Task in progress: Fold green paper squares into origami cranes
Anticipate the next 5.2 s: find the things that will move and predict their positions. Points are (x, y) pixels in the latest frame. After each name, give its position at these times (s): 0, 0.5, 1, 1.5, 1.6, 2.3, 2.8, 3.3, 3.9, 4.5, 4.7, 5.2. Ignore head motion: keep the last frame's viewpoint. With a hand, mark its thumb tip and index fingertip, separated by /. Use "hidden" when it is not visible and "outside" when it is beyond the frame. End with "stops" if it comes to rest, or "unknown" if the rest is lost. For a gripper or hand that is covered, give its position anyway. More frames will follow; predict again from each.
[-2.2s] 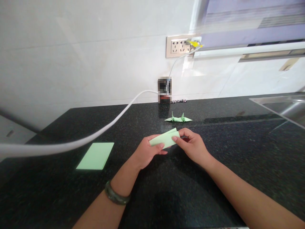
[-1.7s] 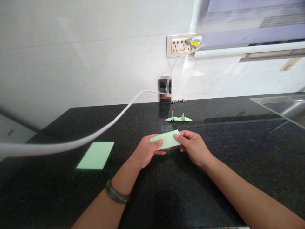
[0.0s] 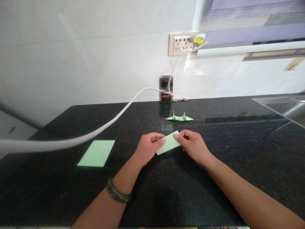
left hand: (166, 141)/(166, 138) (166, 141)/(168, 139) (167, 145)/(167, 146) (167, 141)/(167, 143) (168, 141)/(168, 143) (168, 140)/(168, 143) (165, 138)/(166, 140) (169, 143)/(167, 132) (169, 145)/(171, 147) (166, 142)/(168, 136) (169, 145)/(170, 147) (159, 138)/(161, 142)
right hand: (176, 135)/(179, 142) (175, 135)/(176, 141) (174, 137)/(175, 143) (169, 143)/(167, 143) (169, 144)/(167, 145) (170, 142)/(169, 143) (175, 136)/(175, 140) (177, 141)/(175, 143) (174, 146)/(173, 148) (176, 143)/(175, 145) (174, 146)/(173, 147) (182, 135)/(180, 132)

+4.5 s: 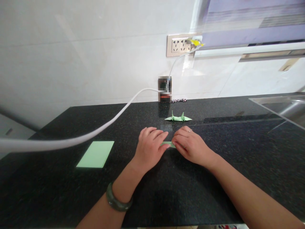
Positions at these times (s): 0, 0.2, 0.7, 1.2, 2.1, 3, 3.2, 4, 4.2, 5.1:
folded green paper sheet: (168, 144) (169, 147) (165, 139) (169, 144) (161, 141) (162, 140) (164, 140) (166, 142) stops
left hand: (165, 142)/(167, 136) (168, 145)/(169, 147) (158, 138)/(160, 142) (154, 132)/(155, 134) (160, 135)/(164, 132) (162, 135)/(164, 134) (165, 139)/(165, 134) (168, 140)/(168, 137) stops
right hand: (175, 143)/(174, 145) (173, 145)/(172, 147) (181, 134)/(178, 132) (175, 138)/(175, 143) (173, 150)/(165, 148) (170, 147)/(168, 147) (171, 142)/(173, 146) (172, 138)/(171, 139) (173, 137)/(172, 140) (174, 136)/(173, 141)

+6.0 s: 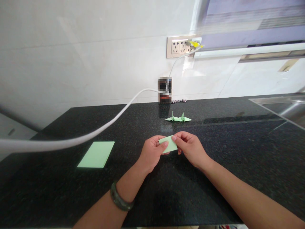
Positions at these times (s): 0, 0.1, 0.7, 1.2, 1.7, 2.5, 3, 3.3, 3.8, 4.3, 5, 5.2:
folded green paper sheet: (168, 144) (168, 144) (168, 145) (170, 151) (166, 145) (168, 147) (166, 148) (167, 150) (165, 144) (165, 144) (173, 150) (173, 150)
left hand: (170, 142)/(169, 141) (170, 143)/(169, 141) (170, 143)/(170, 141) (168, 145)/(169, 148) (163, 140)/(165, 142) (166, 142)/(167, 145) (165, 141)/(166, 143) (167, 143)/(168, 145) (162, 139)/(162, 140) (162, 139)/(163, 140) (168, 145)/(170, 148) (168, 145)/(170, 148)
right hand: (174, 137)/(173, 142) (174, 137)/(173, 141) (174, 137)/(173, 141) (172, 143)/(172, 146) (174, 141)/(176, 149) (173, 141)/(173, 147) (174, 144)/(175, 148) (171, 144)/(172, 150) (172, 141)/(172, 145) (171, 140)/(170, 144) (173, 140)/(173, 144) (172, 140)/(175, 145)

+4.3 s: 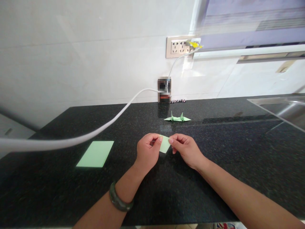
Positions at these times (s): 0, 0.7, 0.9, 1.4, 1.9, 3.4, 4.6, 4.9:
folded green paper sheet: (164, 144) (172, 150) (172, 150) (170, 146) (169, 146) (170, 145) (165, 148) (166, 146)
left hand: (162, 138)/(163, 140) (168, 145)/(169, 147) (167, 144)/(169, 148) (165, 141)/(166, 144) (164, 141)/(166, 144) (162, 136)/(166, 138) (163, 143)/(163, 147) (165, 141)/(167, 142)
right hand: (170, 139)/(169, 143) (172, 140)/(172, 143) (172, 140)/(174, 144) (171, 139)/(170, 145) (171, 140)/(171, 145) (172, 139)/(172, 145) (170, 146)/(165, 141) (172, 141)/(167, 140)

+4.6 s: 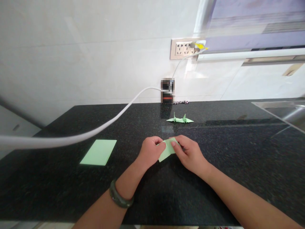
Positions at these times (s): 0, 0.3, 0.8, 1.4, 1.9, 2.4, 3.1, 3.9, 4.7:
folded green paper sheet: (168, 149) (168, 146) (165, 149) (163, 147) (162, 146) (162, 148) (164, 149) stops
left hand: (165, 143)/(165, 147) (167, 142)/(169, 142) (167, 141)/(169, 144) (165, 139)/(168, 140) (163, 138)/(166, 138) (165, 137)/(165, 139) (167, 140)/(166, 141) stops
right hand: (172, 146)/(168, 141) (174, 141)/(170, 141) (176, 147)/(168, 142) (173, 151)/(165, 144) (175, 150)/(164, 142) (174, 149)/(165, 146) (171, 144)/(170, 148) stops

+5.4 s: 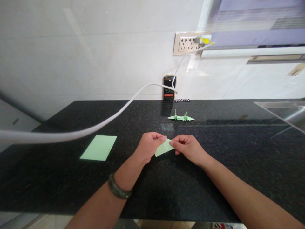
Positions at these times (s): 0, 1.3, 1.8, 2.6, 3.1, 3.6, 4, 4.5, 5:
folded green paper sheet: (164, 147) (166, 148) (164, 144) (169, 136) (173, 143) (167, 145) (165, 147) stops
left hand: (168, 138)/(166, 140) (168, 140)/(167, 143) (164, 135)/(162, 138) (168, 135)/(171, 138) (172, 141)/(174, 143) (167, 137)/(171, 140) (166, 139)/(168, 142) (167, 138)/(169, 141) (165, 134)/(167, 143)
right hand: (171, 143)/(171, 147) (175, 146)/(176, 150) (184, 143)/(181, 147) (174, 150)/(169, 143) (176, 137)/(175, 137) (178, 143)/(170, 138) (179, 148)/(168, 146) (177, 150)/(167, 148) (177, 150)/(166, 148)

